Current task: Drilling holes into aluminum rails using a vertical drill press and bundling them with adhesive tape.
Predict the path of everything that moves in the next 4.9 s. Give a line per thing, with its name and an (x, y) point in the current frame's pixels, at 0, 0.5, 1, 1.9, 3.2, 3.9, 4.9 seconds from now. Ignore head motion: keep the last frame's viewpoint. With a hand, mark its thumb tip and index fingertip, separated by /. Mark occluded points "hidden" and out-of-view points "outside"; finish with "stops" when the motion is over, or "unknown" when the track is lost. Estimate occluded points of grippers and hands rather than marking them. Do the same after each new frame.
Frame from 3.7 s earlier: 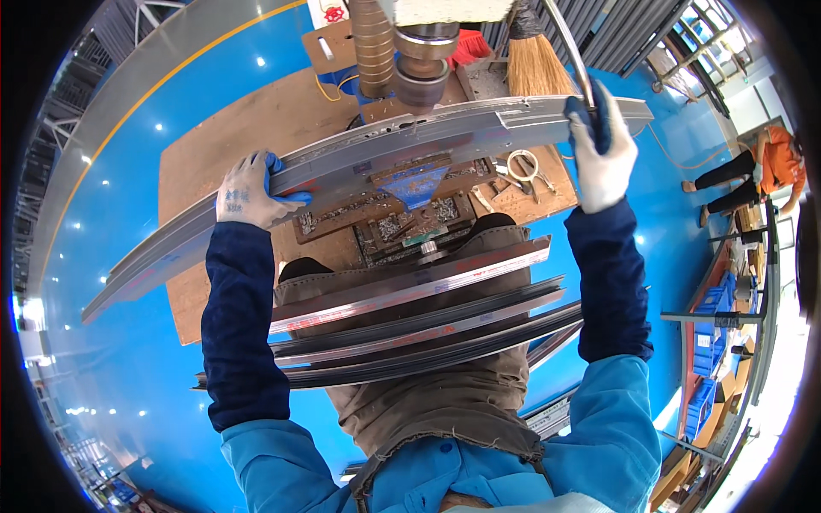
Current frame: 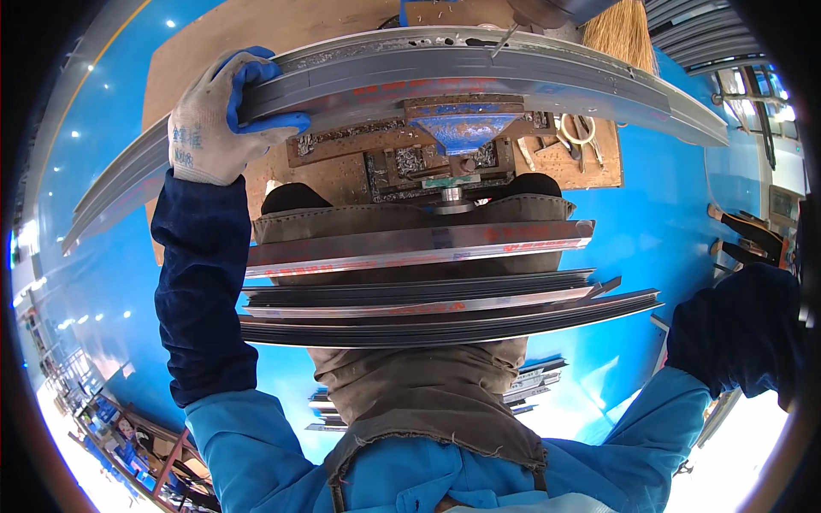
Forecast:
long grey aluminum rail: (391, 71) (386, 72) (399, 67) (382, 68) (345, 52) (363, 57) (414, 231)
drill press metal feed lever: hidden hidden hidden (713, 48) outside hidden hidden
left hand: (300, 128)/(266, 75) (297, 129)/(264, 79) (297, 128)/(264, 77) (289, 124)/(263, 72) (235, 130)/(199, 97) (238, 140)/(203, 108) (335, 253)/(324, 219)

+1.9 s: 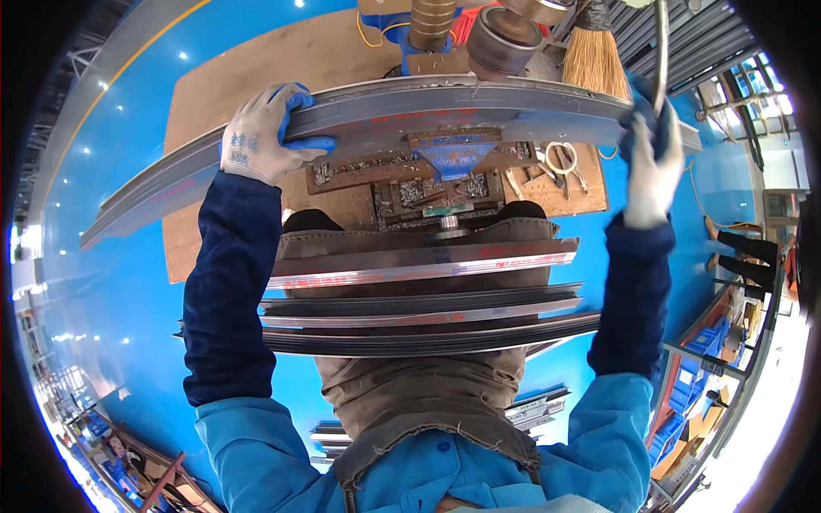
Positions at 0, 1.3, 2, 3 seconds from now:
long grey aluminum rail: (398, 105) (370, 90) (383, 96) (420, 251)
drill press metal feed lever: (661, 58) (632, 17) hidden hidden
left hand: (321, 146)/(305, 100) (275, 147)/(246, 114) (276, 155)/(248, 124) (349, 268)/(342, 235)
right hand: (633, 114)/(644, 89) (629, 132)/(634, 89) (607, 124)/(594, 85) (608, 265)/(608, 237)

